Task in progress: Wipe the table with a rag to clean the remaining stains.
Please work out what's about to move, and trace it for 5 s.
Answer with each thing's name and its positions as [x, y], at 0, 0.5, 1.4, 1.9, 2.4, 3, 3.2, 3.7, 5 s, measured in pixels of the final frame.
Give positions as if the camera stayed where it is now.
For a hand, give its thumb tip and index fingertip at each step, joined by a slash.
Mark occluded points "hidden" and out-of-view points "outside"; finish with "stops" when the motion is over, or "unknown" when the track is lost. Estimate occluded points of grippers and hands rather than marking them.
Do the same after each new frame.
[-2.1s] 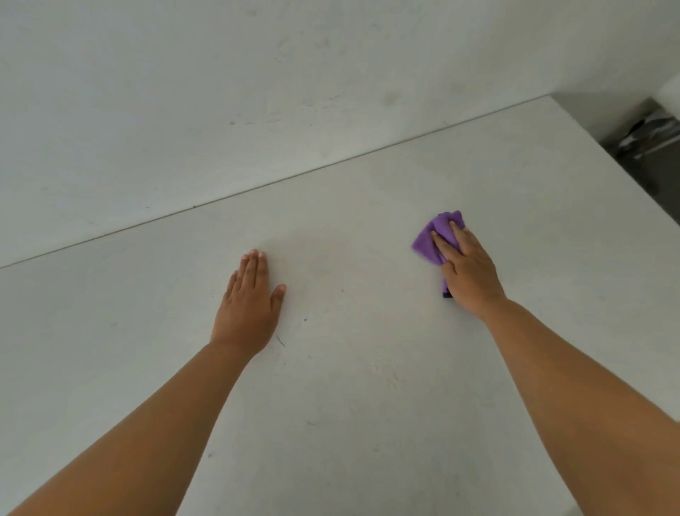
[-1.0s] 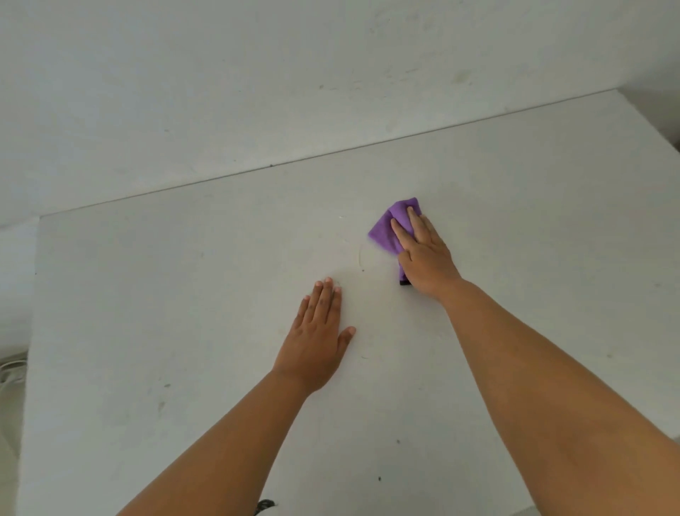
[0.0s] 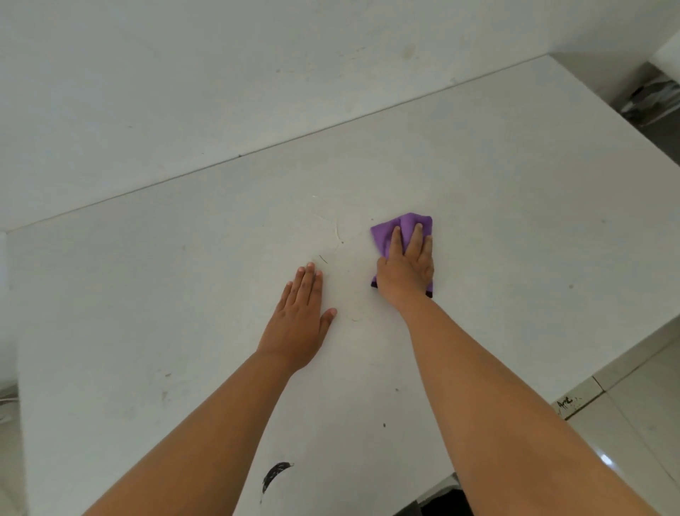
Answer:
purple rag: [403, 244] [361, 200] [426, 288] [420, 329] [427, 367] [438, 251] [439, 213] [383, 134] [575, 344]
left hand: [333, 304]/[315, 265] [340, 279]/[322, 243] [331, 365]/[322, 312] [310, 419]/[303, 355] [336, 394]/[325, 344] [393, 287]/[392, 249] [406, 248]/[403, 217] [413, 200]/[383, 154] [452, 336]/[451, 289]
right hand: [384, 255]/[402, 224] [363, 214]/[357, 184] [408, 302]/[422, 269] [424, 347]/[418, 310] [407, 379]/[433, 343] [428, 261]/[440, 231] [434, 222]/[440, 195] [380, 147]/[379, 122] [550, 339]/[583, 327]

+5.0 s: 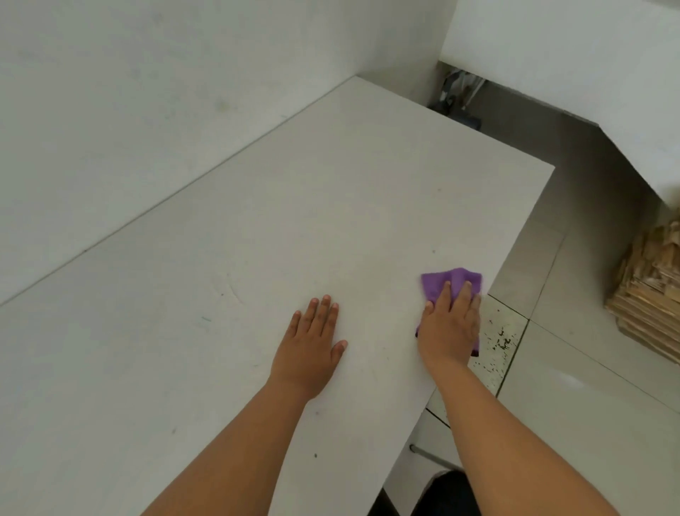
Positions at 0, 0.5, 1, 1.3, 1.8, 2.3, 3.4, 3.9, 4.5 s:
purple rag: [450, 298] [308, 267] [211, 236] [164, 227] [215, 276] [245, 333] [113, 262] [97, 321] [135, 379]
left hand: [342, 339]/[333, 296] [227, 340]/[214, 305] [161, 312]/[140, 287] [145, 310]/[124, 283] [137, 390]/[116, 357] [146, 457]/[136, 402] [61, 336]/[41, 308] [15, 432]/[4, 398] outside
right hand: [431, 302]/[451, 281] [286, 279]/[304, 251] [194, 253]/[204, 226] [168, 234]/[151, 226] [224, 285]/[203, 276] [231, 352]/[240, 312] [120, 280]/[99, 256] [100, 340]/[94, 319] [118, 407]/[136, 357]

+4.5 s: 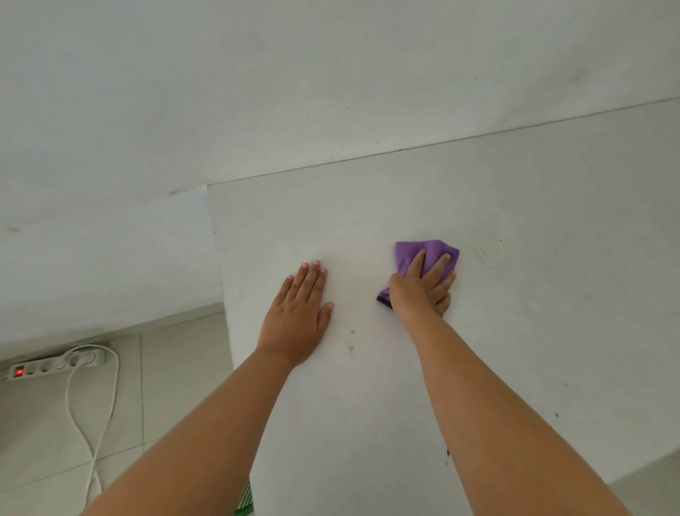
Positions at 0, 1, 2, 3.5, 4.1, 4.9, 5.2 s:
purple rag: [422, 266] [363, 170] [314, 237] [244, 193] [203, 192] stops
left hand: [329, 301]/[321, 263] [310, 243]/[295, 210] [262, 292]/[240, 259] [270, 274]/[235, 255] [271, 272]/[236, 250] [267, 271]/[230, 249] [260, 272]/[226, 249]
right hand: [404, 279]/[426, 250] [360, 190]/[356, 161] [303, 266]/[316, 221] [254, 218]/[239, 192] [210, 212]/[185, 190] [215, 223]/[193, 206] [206, 222]/[186, 201]

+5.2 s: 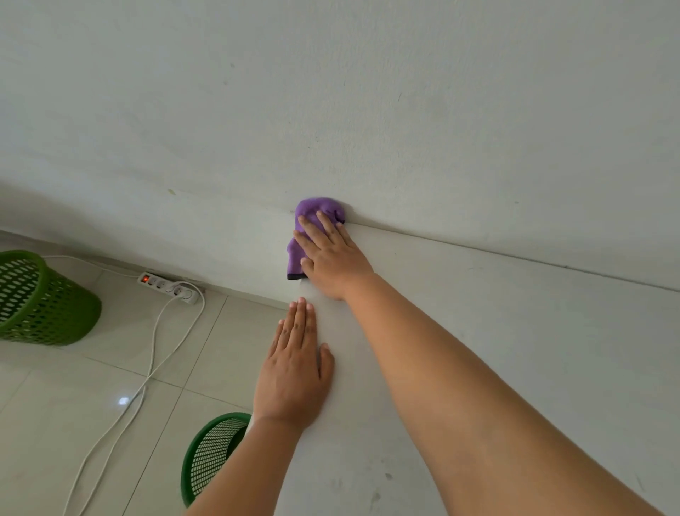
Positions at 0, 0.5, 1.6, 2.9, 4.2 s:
purple rag: [316, 229] [467, 281] [320, 273] outside [661, 492]
left hand: [323, 344]/[305, 298] [340, 377]/[323, 320] [296, 425]/[284, 369] outside outside/[565, 496]
right hand: [304, 255]/[298, 226] [452, 310]/[457, 273] [301, 298]/[308, 263] outside outside/[623, 483]

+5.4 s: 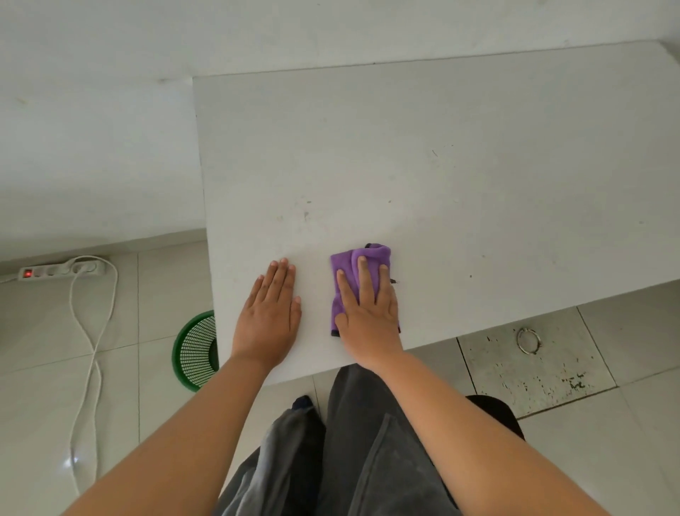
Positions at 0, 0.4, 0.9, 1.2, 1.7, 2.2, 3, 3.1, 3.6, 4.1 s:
purple rag: [360, 279] [343, 248] [354, 273] [307, 301] [274, 272] [270, 258] [259, 307] [257, 291] [348, 296] [348, 252]
left hand: [297, 297]/[287, 262] [285, 308]/[272, 270] [257, 337]/[242, 298] [245, 342]/[226, 304] [249, 365]/[226, 330] [245, 369]/[209, 335] [231, 387]/[198, 354] [231, 386]/[201, 351] [243, 388]/[223, 342] [279, 293]/[255, 258]
right hand: [342, 306]/[346, 264] [318, 271]/[325, 232] [324, 309]/[346, 261] [273, 338]/[301, 285] [233, 310]/[265, 256] [229, 294]/[265, 240] [209, 344]/[256, 283] [209, 324]/[252, 271] [306, 326]/[358, 274] [308, 286]/[345, 231]

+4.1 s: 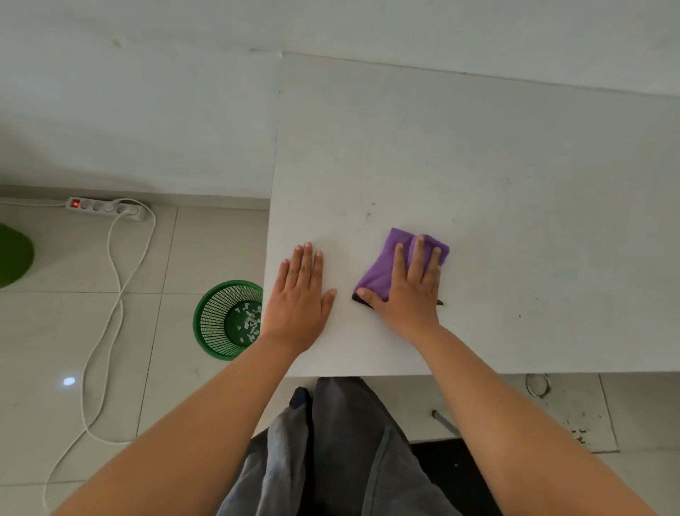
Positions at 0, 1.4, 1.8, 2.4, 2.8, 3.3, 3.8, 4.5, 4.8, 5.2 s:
purple rag: [404, 263] [304, 135] [322, 126] [364, 215] [335, 166] [315, 117] [289, 74] [321, 96] [293, 79] [278, 66]
left hand: [331, 289]/[314, 249] [297, 211]/[273, 187] [302, 211]/[276, 186] [301, 223]/[287, 189] [295, 188]/[283, 164] [298, 177]/[276, 147] [298, 177]/[278, 147] [314, 169]/[303, 143] [311, 166]/[298, 137] [309, 166]/[298, 141]
right hand: [357, 287]/[404, 241] [268, 168]/[297, 119] [291, 156]/[317, 109] [323, 242]/[362, 196] [302, 195]/[329, 149] [286, 146]/[307, 101] [264, 98]/[279, 57] [308, 114]/[318, 77] [282, 97]/[283, 63] [261, 76]/[263, 51]

